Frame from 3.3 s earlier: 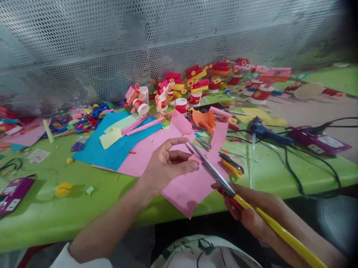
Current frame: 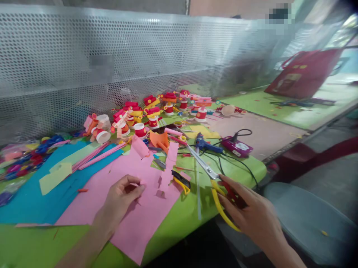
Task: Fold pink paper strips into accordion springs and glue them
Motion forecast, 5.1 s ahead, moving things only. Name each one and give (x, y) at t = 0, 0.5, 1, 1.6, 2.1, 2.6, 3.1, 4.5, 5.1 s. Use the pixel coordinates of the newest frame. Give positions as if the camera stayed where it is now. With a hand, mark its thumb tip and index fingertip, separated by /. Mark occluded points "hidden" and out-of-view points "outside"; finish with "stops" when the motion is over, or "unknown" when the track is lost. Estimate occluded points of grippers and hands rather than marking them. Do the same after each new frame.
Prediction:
scissors with yellow and red handles: (217, 182) (263, 156) (286, 137) (171, 176) (151, 182) (157, 187) stops
small pink paper accordion spring: (142, 183) (144, 183) (145, 184) (126, 171) (131, 173) (138, 176) (142, 179) (146, 181) hidden
left hand: (148, 184)/(142, 183) (148, 185)/(143, 182) (151, 186)/(146, 183) (129, 171)/(126, 172) (134, 174)/(131, 174) (142, 179)/(136, 176) (145, 180)/(142, 181) (146, 184)/(146, 183) (174, 178)/(176, 176)
right hand: (220, 191)/(220, 176) (261, 167)/(269, 151) (279, 144)/(291, 134) (175, 181)/(180, 179) (157, 184)/(155, 188) (230, 159)/(231, 161) (204, 144)/(205, 143) (182, 169)/(188, 170) (204, 167)/(211, 173)

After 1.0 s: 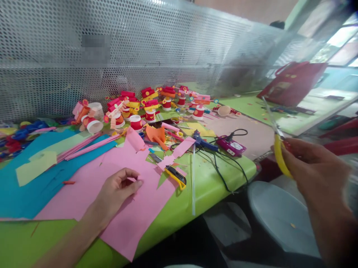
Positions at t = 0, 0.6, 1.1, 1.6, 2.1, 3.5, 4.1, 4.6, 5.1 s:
scissors with yellow and red handles: (279, 138) (167, 171) (146, 176) (151, 182) stops
small pink paper accordion spring: (139, 179) (119, 164) (124, 166) (133, 170) (136, 173) (140, 175) hidden hidden hidden
left hand: (146, 180)/(140, 178) (123, 164)/(119, 165) (128, 167)/(124, 167) (136, 173)/(130, 170) (140, 174)/(135, 175) (140, 179)/(140, 177) (169, 173)/(172, 171) (168, 168)/(168, 166) (161, 162)/(161, 159)
right hand: (272, 144)/(282, 135) (171, 176)/(176, 174) (152, 179)/(149, 183) (225, 156)/(225, 159) (200, 141)/(200, 139) (176, 164)/(182, 165) (201, 163)/(207, 169) unknown

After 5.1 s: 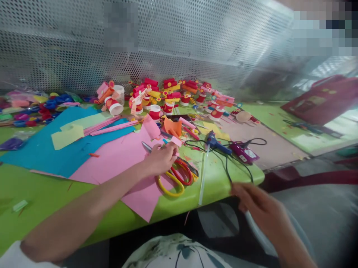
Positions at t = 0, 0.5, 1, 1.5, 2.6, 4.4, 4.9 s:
blue hot glue gun: (214, 143) (214, 143) (214, 143) (214, 143) hidden (189, 142) (190, 141)
small pink paper accordion spring: hidden hidden hidden hidden (164, 142) (151, 129) (150, 129)
left hand: (176, 154)/(176, 152) (173, 155)/(175, 151) (171, 149)/(173, 146) (166, 147)/(168, 147) (164, 144)/(163, 139) (152, 129)/(151, 126) (154, 130)/(153, 126)
right hand: (235, 188)/(230, 185) (188, 158)/(189, 162) unknown

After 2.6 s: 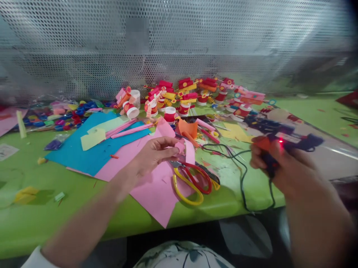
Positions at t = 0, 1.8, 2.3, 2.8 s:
small pink paper accordion spring: (180, 147) (166, 134) stops
left hand: (180, 150)/(179, 144) (168, 135)/(166, 130) (169, 135)/(168, 131) (170, 137)/(171, 133)

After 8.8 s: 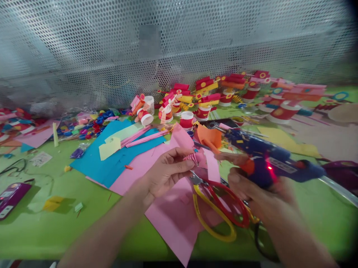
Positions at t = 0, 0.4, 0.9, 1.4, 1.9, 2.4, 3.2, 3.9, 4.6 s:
blue hot glue gun: hidden (254, 154) (251, 154) (248, 156) (254, 152) (236, 152) (247, 150) (253, 153) (256, 153)
small pink paper accordion spring: (192, 159) (198, 163) (200, 165) (198, 167) (198, 165) (204, 171) (201, 164) stops
left hand: (195, 162)/(194, 153) (194, 166)/(197, 157) (200, 167)/(200, 154) (204, 169)/(200, 163) (205, 176)/(196, 160) (211, 172)/(201, 169) (206, 166)/(201, 164) (202, 165)/(196, 161) (205, 168)/(197, 164)

